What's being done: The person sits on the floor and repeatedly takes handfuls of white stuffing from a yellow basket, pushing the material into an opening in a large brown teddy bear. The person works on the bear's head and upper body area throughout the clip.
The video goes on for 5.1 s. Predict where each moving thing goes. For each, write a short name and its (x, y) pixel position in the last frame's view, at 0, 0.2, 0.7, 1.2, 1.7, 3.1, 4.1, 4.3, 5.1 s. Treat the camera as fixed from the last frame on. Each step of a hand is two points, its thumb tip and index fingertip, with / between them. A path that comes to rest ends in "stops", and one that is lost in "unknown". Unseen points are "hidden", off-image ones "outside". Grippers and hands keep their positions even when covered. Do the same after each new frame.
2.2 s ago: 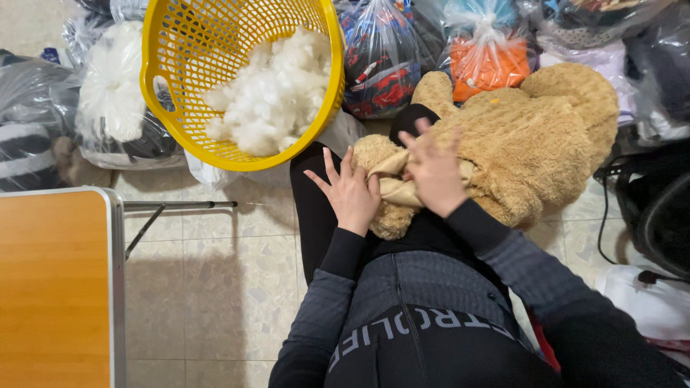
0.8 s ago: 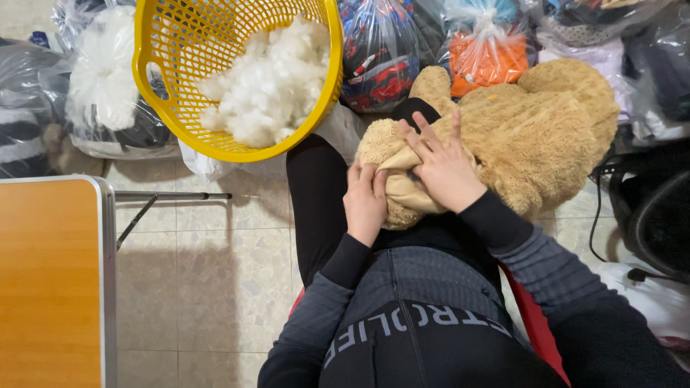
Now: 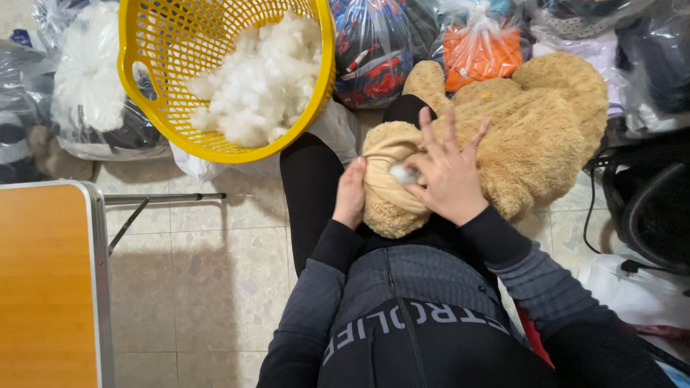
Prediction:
large brown teddy bear: (501, 140) (498, 140) (497, 143) (496, 143) (500, 146) (472, 131) (472, 131) (472, 131) (512, 128)
pile of white stuffing: (261, 81) (261, 81) (261, 81) (261, 81) (261, 81) (246, 77) (249, 77) (260, 71) (260, 71)
small tuft of white stuffing: (402, 174) (392, 180) (400, 173) (410, 158) (406, 158) hidden hidden hidden hidden
left hand: (360, 159)/(374, 157) (358, 163)/(358, 172) (367, 170)/(356, 178) (359, 177)/(349, 182) (402, 170)/(400, 157) (280, 133)/(221, 92) (263, 93)/(231, 71) (299, 104)/(278, 80) (395, 172)/(379, 157)
right hand: (406, 185)/(417, 170) (390, 182)/(399, 176) (414, 166)/(416, 172) (425, 155)/(425, 161) (409, 162)/(417, 159) (287, 107)/(246, 72) (287, 76)/(268, 34) (336, 94)/(326, 58) (425, 163)/(433, 161)

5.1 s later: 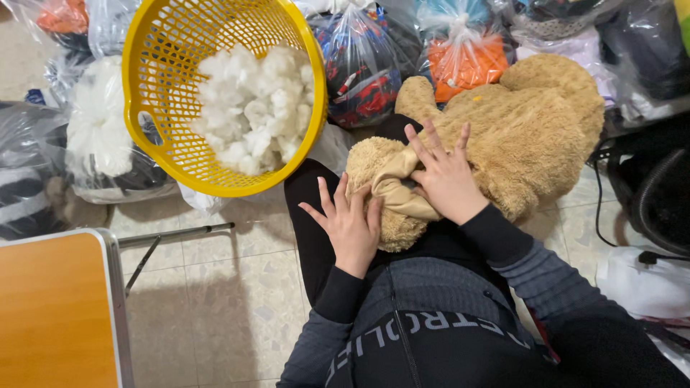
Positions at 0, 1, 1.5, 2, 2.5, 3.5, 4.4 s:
left hand: (383, 199)/(367, 186) (355, 204)/(346, 195) (370, 189)/(358, 195) (353, 201)/(341, 190) (385, 188)/(380, 176) (375, 200)/(375, 174) (372, 203)/(374, 176)
right hand: (414, 185)/(422, 182) (382, 190)/(393, 191) (427, 169)/(429, 173) (421, 171)/(429, 171) (395, 216)/(394, 167) (385, 188)/(382, 183) (385, 189)/(386, 180)

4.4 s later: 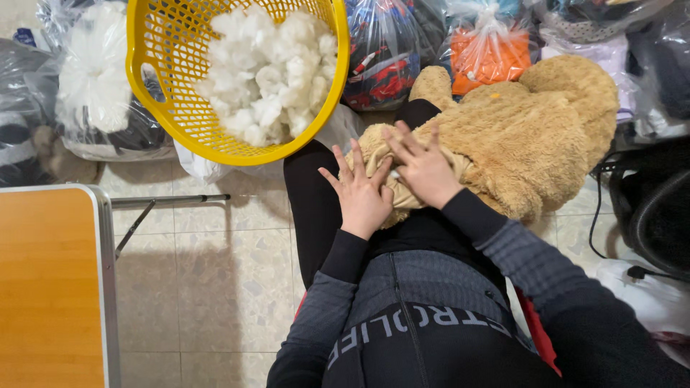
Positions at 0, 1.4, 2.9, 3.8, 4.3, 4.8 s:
clump of white stuffing: (395, 175) (397, 174) (428, 164) (434, 158) (418, 163) (359, 139)
left hand: (384, 186)/(390, 159) (387, 189)/(392, 159) (383, 186)/(390, 161) (406, 166)/(410, 166) (400, 169)/(395, 161) (349, 151)/(341, 131)
right hand: (398, 173)/(399, 164) (404, 174)/(407, 168) (440, 164)/(433, 156) (438, 162)/(434, 153) (430, 171)/(420, 153) (405, 177)/(408, 146)

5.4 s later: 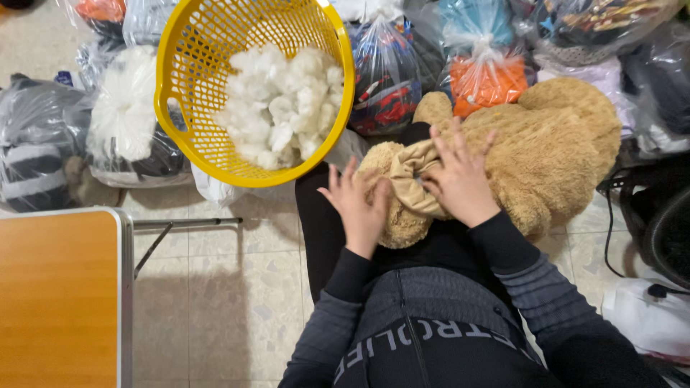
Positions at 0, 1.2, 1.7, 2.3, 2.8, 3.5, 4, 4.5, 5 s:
small tuft of white stuffing: hidden hidden hidden hidden (426, 188) (440, 187) (380, 161) hidden hidden
left hand: (386, 184)/(377, 171) (401, 210)/(401, 186) (399, 209)/(396, 186) (398, 209)/(396, 185) (401, 208)/(402, 185) (433, 200)/(431, 171) (378, 170)/(374, 159) (356, 183)/(348, 169) (405, 212)/(403, 204)
right hand: (424, 184)/(433, 183) (416, 194)/(419, 189) (411, 190)/(410, 183) (412, 188)/(414, 181) (438, 189)/(425, 185) (441, 191)/(427, 184) (410, 189)/(422, 143) (424, 189)/(424, 186) (421, 189)/(427, 192)

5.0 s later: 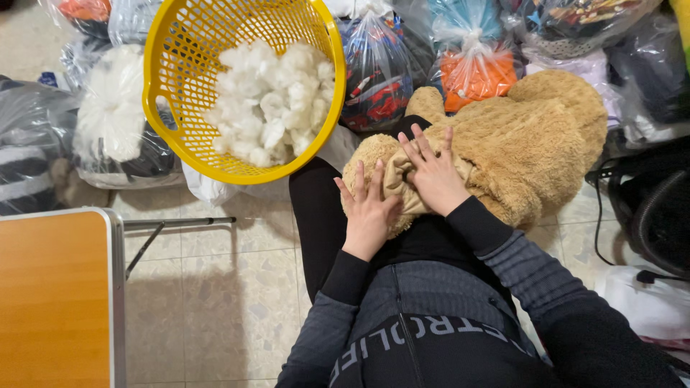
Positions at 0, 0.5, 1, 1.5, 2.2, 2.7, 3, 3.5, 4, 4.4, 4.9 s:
small tuft of white stuffing: hidden hidden hidden hidden hidden hidden hidden (405, 190) (404, 176) (417, 191) (378, 163)
left hand: (400, 205)/(397, 196) (379, 225)/(385, 221) (417, 196)/(406, 192) (400, 203)/(388, 181) (416, 183)/(410, 181) (420, 194)/(405, 193) (412, 190)/(408, 190) (392, 187)/(403, 185) (389, 184)/(397, 179) (412, 195)/(413, 174) (376, 170)/(374, 162)
right hand: (415, 182)/(421, 184) (441, 147)/(448, 156) (437, 174)/(438, 173) (459, 169)/(457, 173) (423, 177)/(427, 172) (433, 195)/(436, 191) (438, 199)/(443, 194) (427, 193)/(426, 183) (426, 178)/(425, 182) (427, 175)/(428, 178) (424, 178)/(424, 153)

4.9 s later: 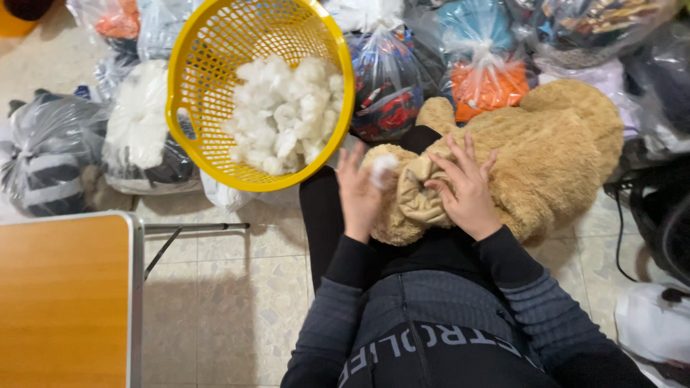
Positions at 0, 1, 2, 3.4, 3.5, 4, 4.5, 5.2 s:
large brown teddy bear: (507, 162) (501, 162) (513, 159) (519, 185) (518, 185) (519, 184) (521, 188) (518, 192)
left hand: (381, 175)/(379, 168) (396, 198)/(383, 198) (390, 203)/(405, 183) (397, 206)/(398, 195) (405, 197)/(395, 196) (395, 201)/(389, 174) stops
right hand: (428, 184)/(428, 159) (430, 192)/(437, 189) (420, 187)/(425, 157) (422, 177)/(426, 169) (420, 181)/(423, 158) (412, 190)/(404, 175) (413, 192)/(412, 192) (414, 203)/(413, 181)

